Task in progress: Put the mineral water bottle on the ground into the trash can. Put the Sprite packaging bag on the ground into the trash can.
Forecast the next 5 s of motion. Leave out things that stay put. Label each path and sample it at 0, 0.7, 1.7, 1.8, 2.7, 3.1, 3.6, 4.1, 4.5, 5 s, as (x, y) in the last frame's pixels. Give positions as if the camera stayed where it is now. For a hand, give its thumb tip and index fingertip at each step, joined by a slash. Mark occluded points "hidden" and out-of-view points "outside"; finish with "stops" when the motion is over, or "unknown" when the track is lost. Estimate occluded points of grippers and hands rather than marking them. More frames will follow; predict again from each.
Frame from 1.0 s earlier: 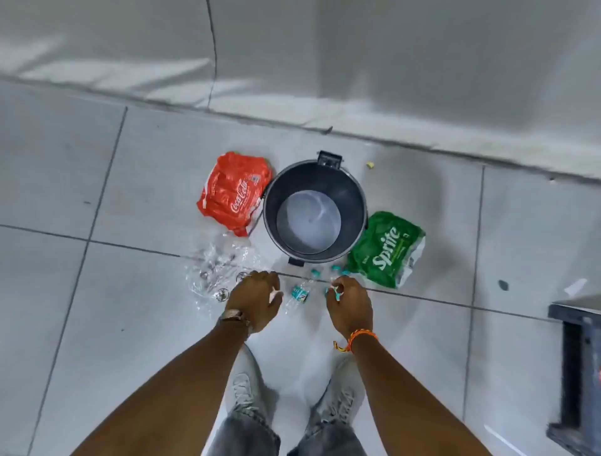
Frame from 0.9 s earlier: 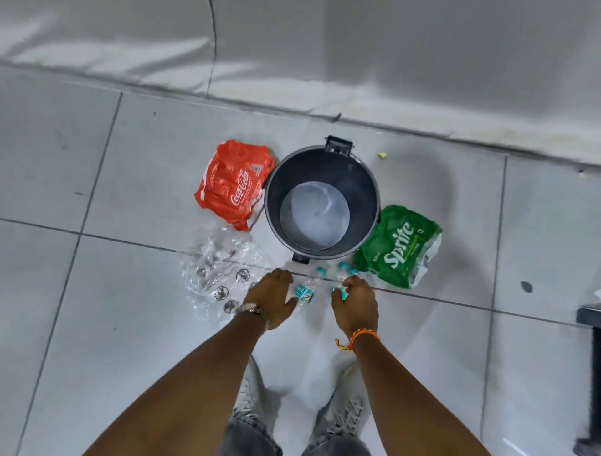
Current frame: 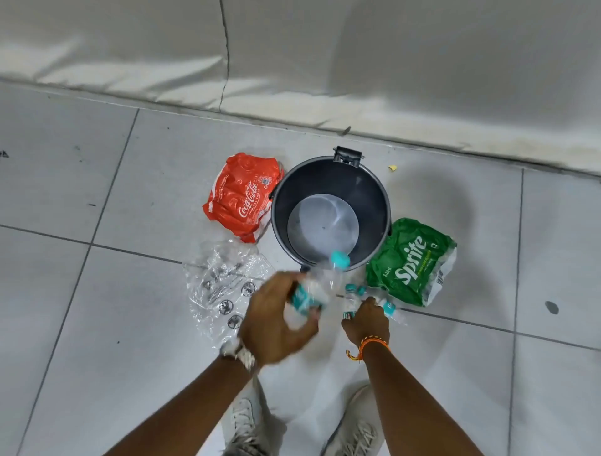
small water bottle with teal label: (313, 289) (336, 233) (336, 233) (336, 233) (336, 233) (336, 233) (336, 233) (336, 233) hidden hidden
small water bottle with teal label: (349, 307) (402, 269) (318, 222) (318, 222) (318, 222) (318, 222) (318, 222) (318, 222) hidden hidden
small water bottle with teal label: (383, 307) (383, 307) (383, 307) (372, 304) (331, 216) (306, 232) (306, 232) (306, 232) hidden hidden
green Sprite packaging bag: (412, 261) (412, 261) (412, 261) (412, 261) (412, 261) (412, 261) (440, 224) (469, 206) (318, 196) (321, 213)
left hand: (314, 310)/(306, 279) (288, 241)/(270, 233) (283, 239)/(274, 231) stops
right hand: (344, 318)/(367, 303) (377, 277)/(402, 278) (377, 333)/(388, 306) (371, 325)/(387, 302) (330, 217)/(356, 214) (403, 249)/(411, 241) (388, 264)/(402, 247) (465, 212)/(498, 200) (328, 242)/(316, 223) (306, 244)/(307, 227)

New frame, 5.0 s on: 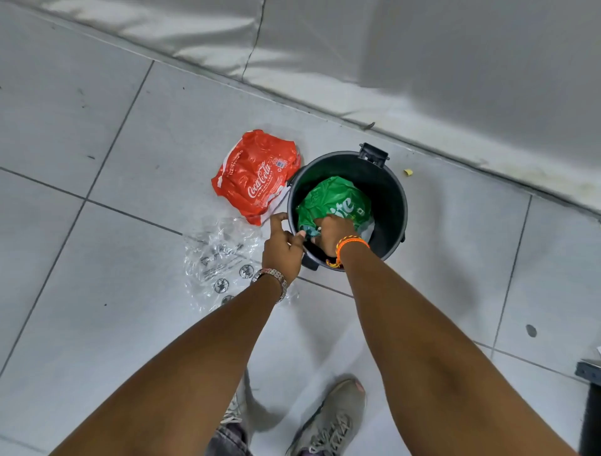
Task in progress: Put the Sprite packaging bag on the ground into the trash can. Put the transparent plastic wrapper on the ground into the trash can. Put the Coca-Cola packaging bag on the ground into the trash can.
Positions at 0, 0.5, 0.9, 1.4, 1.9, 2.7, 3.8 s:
transparent plastic wrapper: (227, 265) (227, 265) (230, 270) (280, 306) (345, 205) (337, 206) hidden
red Coca-Cola packaging bag: (256, 175) (256, 175) (256, 175) (256, 175) (256, 175) (254, 163) (345, 196)
left hand: (298, 232)/(289, 217) (201, 274)/(199, 268) (182, 263)/(184, 259) (288, 204)/(289, 192) (290, 218)/(288, 190) (203, 237)/(200, 227) (331, 147)/(335, 134)
right hand: (314, 237)/(316, 220) (253, 288)/(246, 281) (240, 283)/(218, 254) (326, 325)/(282, 274) (319, 237)/(338, 205) (220, 191)/(234, 169) (340, 212)/(349, 200)

